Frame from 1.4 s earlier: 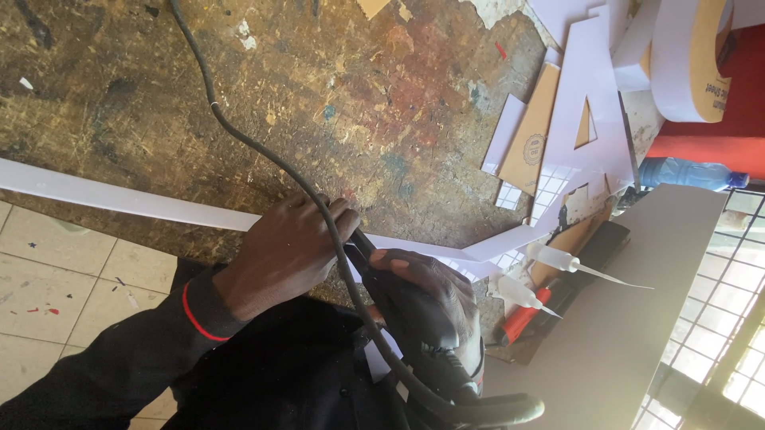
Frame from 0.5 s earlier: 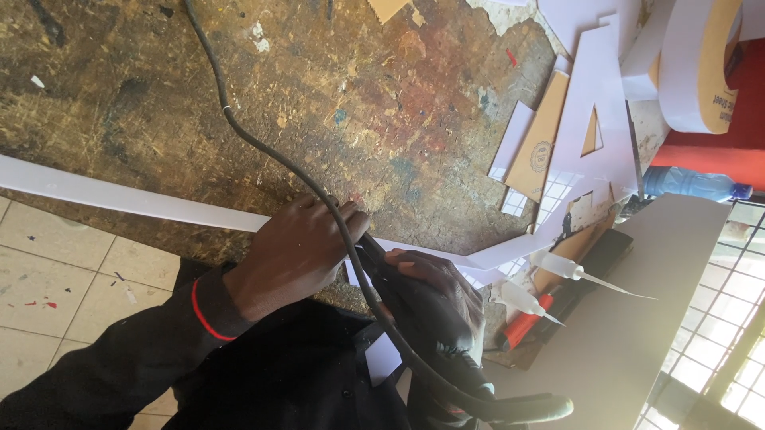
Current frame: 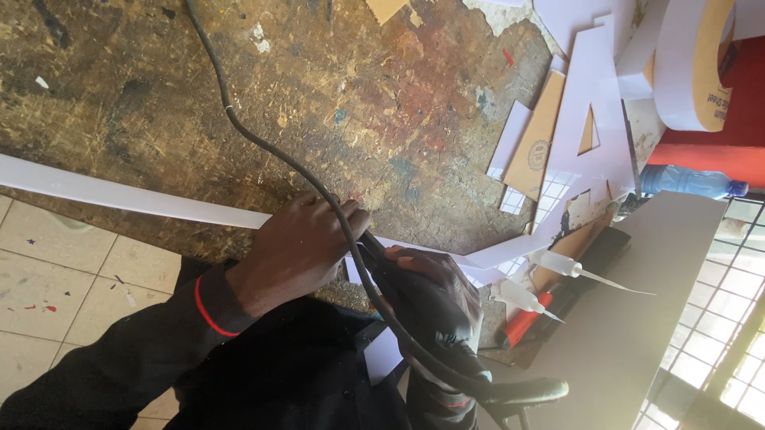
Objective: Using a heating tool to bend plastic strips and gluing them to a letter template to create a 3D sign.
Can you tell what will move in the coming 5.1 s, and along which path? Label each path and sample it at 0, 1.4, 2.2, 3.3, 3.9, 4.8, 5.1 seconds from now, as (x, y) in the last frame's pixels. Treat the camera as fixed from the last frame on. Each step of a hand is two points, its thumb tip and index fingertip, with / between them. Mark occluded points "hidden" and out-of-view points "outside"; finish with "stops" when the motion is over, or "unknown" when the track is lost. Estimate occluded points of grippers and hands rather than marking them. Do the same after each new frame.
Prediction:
black corded flat iron heating tool: (411, 306) (406, 279) (413, 283) (418, 298) stops
long white plastic strip: (191, 210) (205, 226) (195, 226) (186, 225) (189, 230) (189, 225) (192, 223)
left hand: (343, 227)/(358, 221) (348, 249)/(364, 232) (340, 249)/(359, 231) (328, 246)/(346, 242) (332, 246)/(347, 245) (333, 243)/(346, 240) (327, 243)/(348, 242)
right hand: (376, 281)/(396, 261) (366, 303)/(401, 264) (369, 313)/(402, 274) (369, 320)/(394, 291) stops

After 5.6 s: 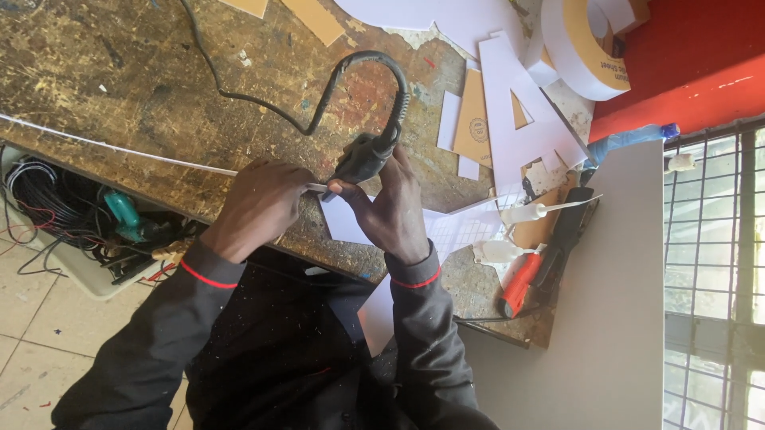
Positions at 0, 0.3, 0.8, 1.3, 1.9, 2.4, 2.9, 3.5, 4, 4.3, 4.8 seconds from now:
black corded flat iron heating tool: (361, 160) (362, 160) (360, 160) (360, 160) (362, 159) (362, 160) (362, 160) (373, 131) stops
long white plastic strip: (185, 164) (185, 163) (187, 163) (193, 164) (189, 168) (185, 164) (190, 161) (197, 139) (200, 155) (200, 159) (194, 160)
left hand: (292, 188)/(308, 191) (292, 189)/(311, 189) (305, 190)/(318, 180) (313, 192)/(326, 163) (301, 191)/(317, 187) (296, 195)/(317, 188) (339, 231)/(322, 154) (320, 176)/(322, 173) (311, 175)/(327, 174) stops
right hand: (324, 182)/(343, 150) (326, 182)/(345, 149) (327, 183)/(345, 153) (326, 181)/(344, 151) (326, 182)/(345, 149) (329, 183)/(344, 152) (333, 182)/(350, 157) (344, 158)/(367, 132) stops

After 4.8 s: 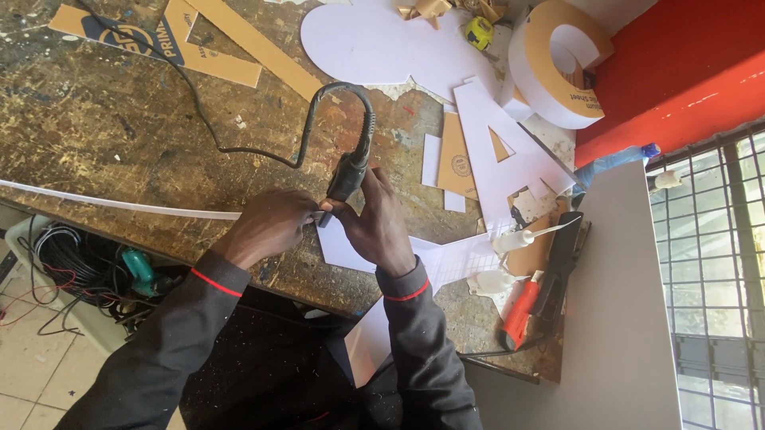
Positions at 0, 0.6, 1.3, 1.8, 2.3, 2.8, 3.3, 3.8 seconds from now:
black corded flat iron heating tool: (345, 178) (353, 192) (350, 192) (352, 190) (352, 189) (349, 187) (352, 191) (363, 250)
long white plastic strip: (191, 213) (193, 222) (186, 263) (191, 264) (185, 282) (180, 299) (187, 263) (193, 274)
left hand: (297, 218)/(312, 218) (297, 228)/(317, 223) (298, 233)/(317, 225) (300, 233)/(317, 226) (317, 242)/(321, 230) (306, 233)/(320, 227) (302, 229)/(322, 226) (304, 247)/(324, 227)
right hand: (319, 201)/(339, 174) (321, 211)/(336, 189) (324, 210)/(342, 190) (324, 210)/(342, 189) (324, 211)/(343, 191) (324, 209)/(344, 190) (326, 212)/(342, 190) (328, 232)/(340, 208)

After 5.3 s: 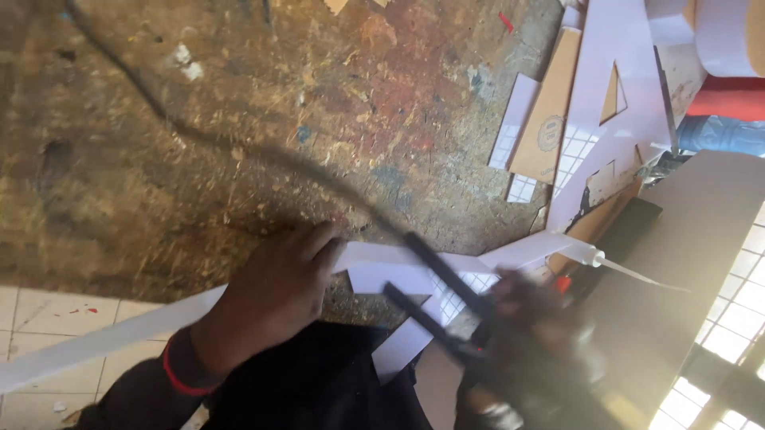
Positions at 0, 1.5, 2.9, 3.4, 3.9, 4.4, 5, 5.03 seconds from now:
black corded flat iron heating tool: (496, 340) (373, 109) (373, 109) (373, 109) (398, 132) (559, 294) (476, 348) (475, 349)
long white plastic strip: (179, 313) (192, 345) (187, 379) (183, 362) (183, 344) (184, 348) stops
left hand: (309, 275)/(339, 251) (315, 279)/(331, 252) (331, 270)/(340, 242) (336, 272)/(345, 243) (335, 262)/(343, 233) (331, 267)/(336, 255) stops
right hand: (488, 395)/(550, 323) (360, 244)/(351, 243) (383, 279)/(387, 264) (392, 212)/(395, 193) (414, 184)/(433, 129) (529, 354)/(553, 284) (448, 403)/(445, 368) (445, 403)/(443, 367)

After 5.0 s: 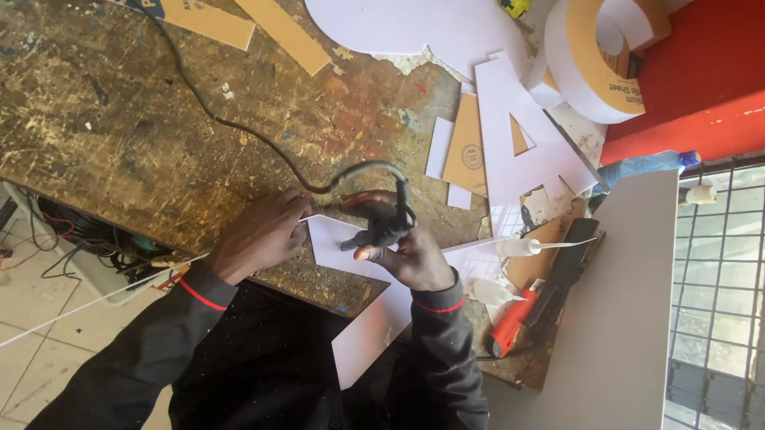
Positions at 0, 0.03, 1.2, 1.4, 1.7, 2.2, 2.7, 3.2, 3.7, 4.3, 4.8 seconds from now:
black corded flat iron heating tool: (382, 226) (383, 229) (382, 240) (378, 238) (402, 194) (322, 169) (329, 173) stops
long white plastic strip: (173, 268) (172, 268) (176, 268) (175, 266) (177, 266) (171, 269) (165, 271) (156, 276) stops
white glue bottle with short nozzle: (490, 291) (490, 291) (490, 291) (490, 291) (490, 291) (490, 291) (493, 294) (357, 268) (345, 254) stops
right hand: (354, 250)/(352, 223) (352, 252)/(351, 225) (339, 253)/(348, 208) (333, 254)/(339, 212) (356, 221)/(383, 176) (339, 188)/(344, 150) (480, 293)/(497, 290) (343, 267)/(365, 255) (331, 254)/(350, 244) stops

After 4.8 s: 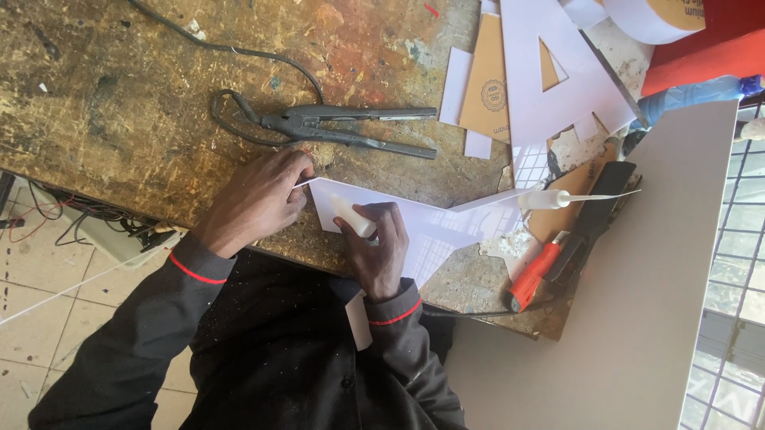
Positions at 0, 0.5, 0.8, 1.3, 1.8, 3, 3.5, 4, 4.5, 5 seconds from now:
black corded flat iron heating tool: (326, 125) (326, 125) (326, 125) (326, 125) (326, 125) (297, 97) (367, 148) (371, 190) (325, 175) (332, 180)
long white plastic strip: (149, 251) (158, 246) (160, 250) (162, 247) (160, 248) (161, 248) (177, 236) (182, 236) (179, 236) (174, 235)
white glue bottle with short nozzle: (354, 219) (365, 219) (416, 234) (476, 159) (513, 154) (500, 151) stops
left hand: (294, 192)/(303, 181) (294, 192)/(303, 181) (295, 195)/(304, 184) (298, 193)/(307, 178) (299, 191)/(303, 181) (293, 190)/(303, 184) (298, 188)/(298, 185) (294, 195)/(303, 172) (295, 189)/(301, 170) (292, 189)/(303, 161)
right hand: (336, 218)/(357, 209) (355, 223)/(377, 214) (400, 238)/(417, 218) (464, 168)/(474, 146) (501, 158)/(523, 155) (323, 130)/(318, 81) (330, 192)/(325, 168) (327, 231)/(332, 172) (330, 238)/(303, 157) (323, 224)/(308, 165)

